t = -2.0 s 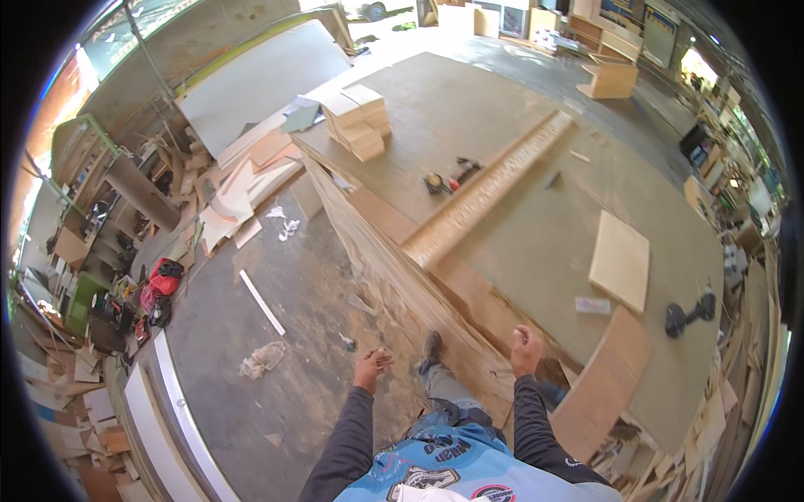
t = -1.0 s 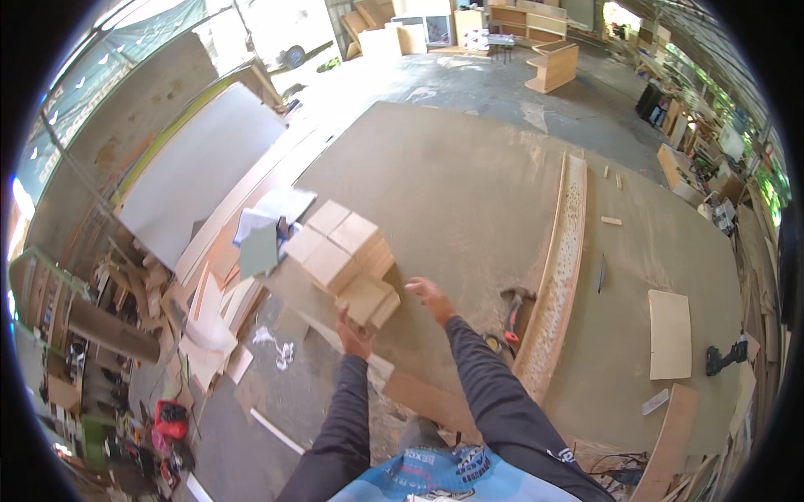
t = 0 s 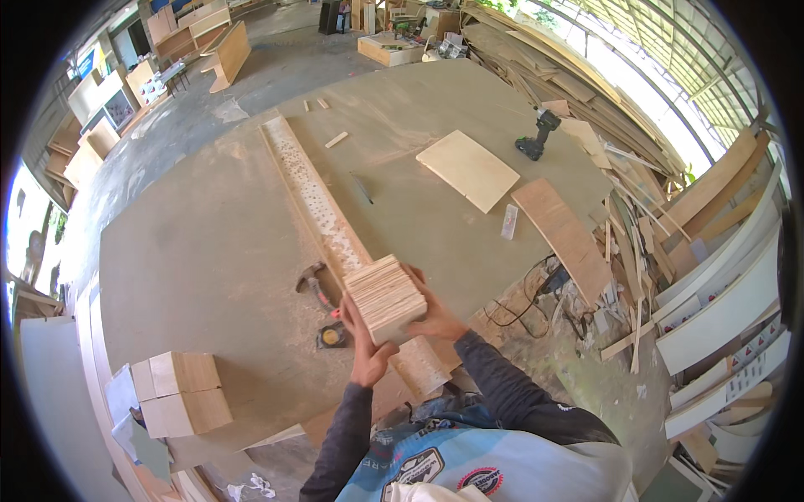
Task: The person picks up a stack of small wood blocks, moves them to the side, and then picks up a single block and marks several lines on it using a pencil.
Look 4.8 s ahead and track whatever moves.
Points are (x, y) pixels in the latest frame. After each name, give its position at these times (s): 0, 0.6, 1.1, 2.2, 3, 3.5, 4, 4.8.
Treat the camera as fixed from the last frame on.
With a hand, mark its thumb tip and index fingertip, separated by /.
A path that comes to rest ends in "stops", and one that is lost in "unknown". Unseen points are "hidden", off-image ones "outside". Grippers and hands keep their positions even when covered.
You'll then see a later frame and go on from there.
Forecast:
stack of plywood squares: (386, 300) (454, 277) (466, 263) (497, 260) (448, 263) (446, 213) (450, 201) (450, 201)
clear plastic case: (509, 222) (509, 222) (509, 222) (509, 222) (509, 222) (509, 222) (509, 222) (491, 256)
left hand: (391, 349)/(353, 293) (459, 309)/(425, 273) (472, 296)/(429, 266) (468, 341)/(455, 328) (465, 291)/(405, 272) (454, 237)/(401, 224) (458, 240)/(401, 213) (491, 252)/(483, 251)
right hand: (400, 330)/(401, 263) (466, 305)/(454, 252) (481, 298)/(459, 251) (526, 267)/(514, 262) (454, 264)/(432, 262) (444, 211)/(433, 220) (503, 225)/(516, 202) (506, 264)/(491, 258)

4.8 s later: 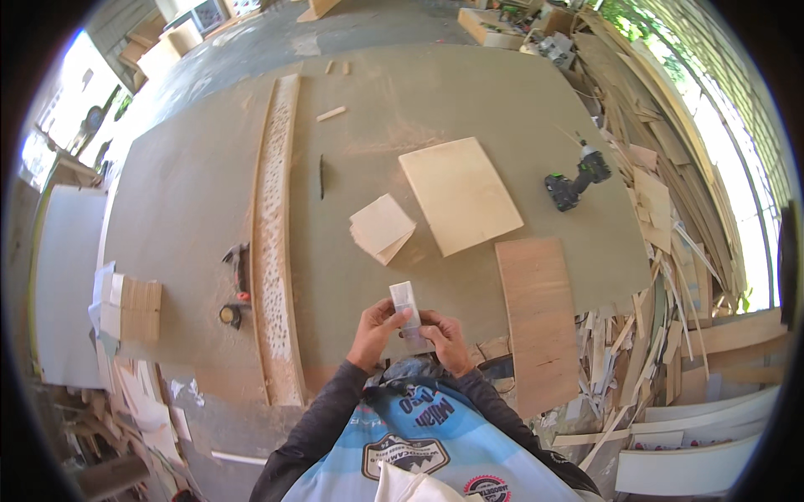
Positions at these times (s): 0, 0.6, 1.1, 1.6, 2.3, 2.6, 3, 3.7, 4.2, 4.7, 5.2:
single plywood square: hidden hidden hidden hidden hidden hidden hidden (383, 219) (335, 324) (338, 335) (370, 321)
clear plastic case: (407, 314) (390, 364) (396, 371) (406, 345) (423, 309) (426, 306) (471, 281) stops
purple-topped drawing compass: hidden hidden hidden (401, 350) (410, 309) (405, 301) (402, 313) (349, 348) (300, 374) (309, 361) (319, 349)
left hand: (404, 311)/(406, 301) (390, 372)/(394, 349) (394, 380)/(403, 363) (390, 352)/(401, 328) (414, 309)/(399, 294) (412, 303)/(401, 290) (395, 301)/(394, 297) (339, 334)/(333, 331) (280, 370)/(277, 374) (292, 374)/(289, 370) (308, 364)/(304, 358)
right hand: (421, 330)/(411, 314) (395, 380)/(399, 361) (399, 387)/(407, 373) (428, 350)/(415, 337) (442, 318)/(430, 308) (446, 314)/(435, 305) (486, 287)/(486, 278) (373, 241)/(400, 204) (345, 346)/(339, 301) (344, 362)/(342, 319) (375, 334)/(395, 314)

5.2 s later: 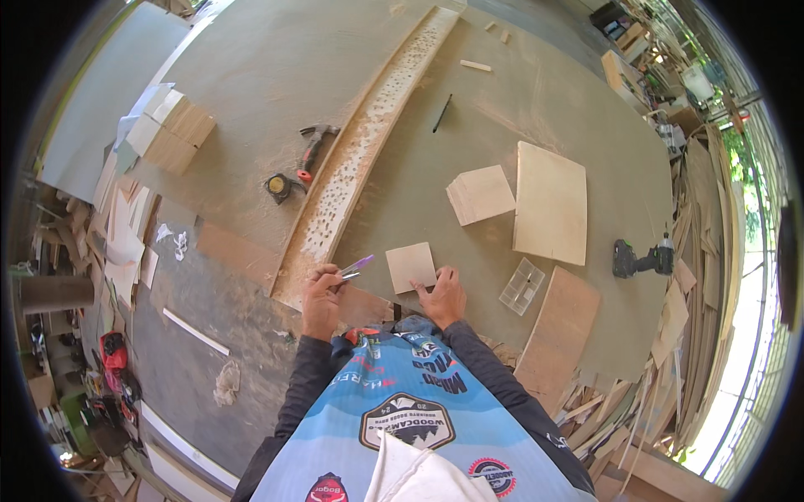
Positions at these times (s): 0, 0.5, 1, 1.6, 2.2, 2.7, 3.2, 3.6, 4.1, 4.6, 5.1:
single plywood square: (411, 267) (416, 269) (418, 271) (360, 257) (350, 267) stops
purple-topped drawing compass: (353, 267) (429, 269) (464, 276) (457, 274) (398, 240) (363, 256) (364, 253) (352, 253) (347, 249) (342, 254) (341, 252)
left hand: (335, 276)/(332, 268) (410, 273)/(413, 268) (415, 291)/(419, 253) (376, 279)/(352, 262) (356, 297)/(330, 271) (344, 298)/(324, 277) (320, 294)/(305, 279) (340, 263)/(340, 246) (341, 251)/(343, 242) (336, 260)/(342, 248) (333, 259)/(338, 248)
right hand: (410, 281)/(437, 274) (436, 277)/(434, 272) (464, 274)/(461, 272) (455, 271)/(453, 271) (394, 242)/(394, 236) (360, 262)/(359, 244) (361, 259)/(360, 249) (349, 258)/(349, 251) (349, 259)/(349, 251) (343, 266)/(341, 253) (357, 262)/(344, 250)

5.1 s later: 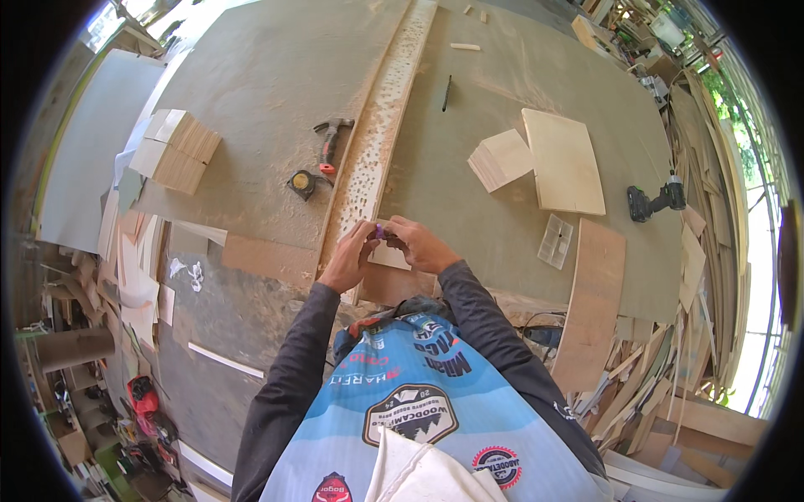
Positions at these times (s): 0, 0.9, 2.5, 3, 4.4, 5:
left hand: (374, 242)/(377, 230) (366, 251)/(364, 244) (365, 252)/(369, 243) (365, 255)/(372, 244) (363, 272)/(371, 252) (373, 273)/(375, 249)
right hand: (396, 244)/(381, 233) (410, 241)/(404, 232) (395, 247)/(382, 241) (395, 249)/(383, 243) (392, 237)/(392, 231) (378, 242)/(375, 246)

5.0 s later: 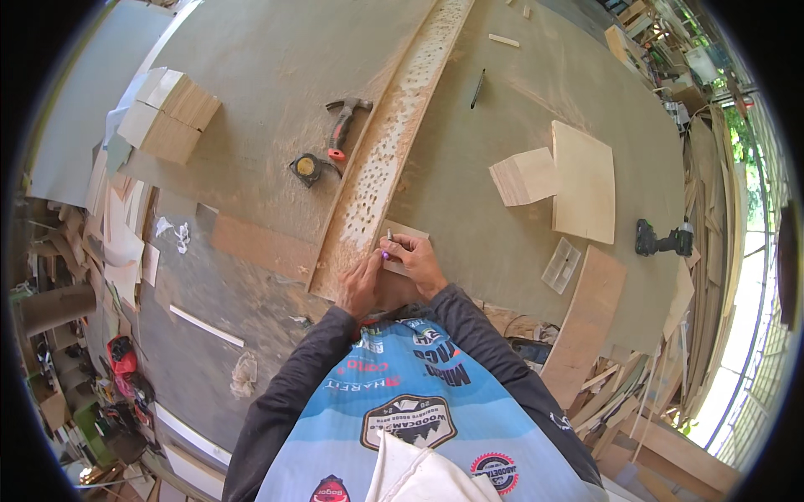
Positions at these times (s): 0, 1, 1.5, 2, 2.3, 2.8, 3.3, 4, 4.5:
left hand: (373, 274)/(378, 250) (384, 269)/(385, 245) (383, 269)/(385, 243) (381, 268)/(385, 245) (382, 267)/(385, 246) (380, 271)/(381, 248) (380, 272)/(383, 250) (386, 272)/(392, 245) (386, 280)/(396, 246)
right hand: (383, 243)/(378, 245) (387, 235)/(381, 236) (387, 235)/(381, 235) (386, 235)/(382, 239) (387, 237)/(381, 238) (390, 231)/(386, 229) (391, 231)/(386, 227) (399, 234)/(390, 228) (401, 237)/(391, 234)

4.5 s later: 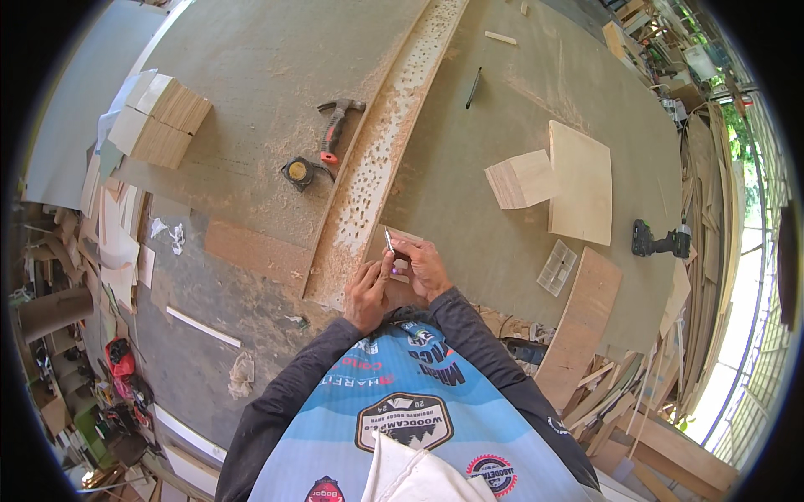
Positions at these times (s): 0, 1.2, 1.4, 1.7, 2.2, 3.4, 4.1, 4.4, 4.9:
left hand: (381, 285)/(390, 251) (374, 277)/(341, 252) (375, 277)/(342, 251) (375, 276)/(343, 251) (374, 276)/(343, 251) (365, 270)/(362, 263) (368, 268)/(366, 264) (368, 268)/(366, 264) (371, 275)/(353, 254)

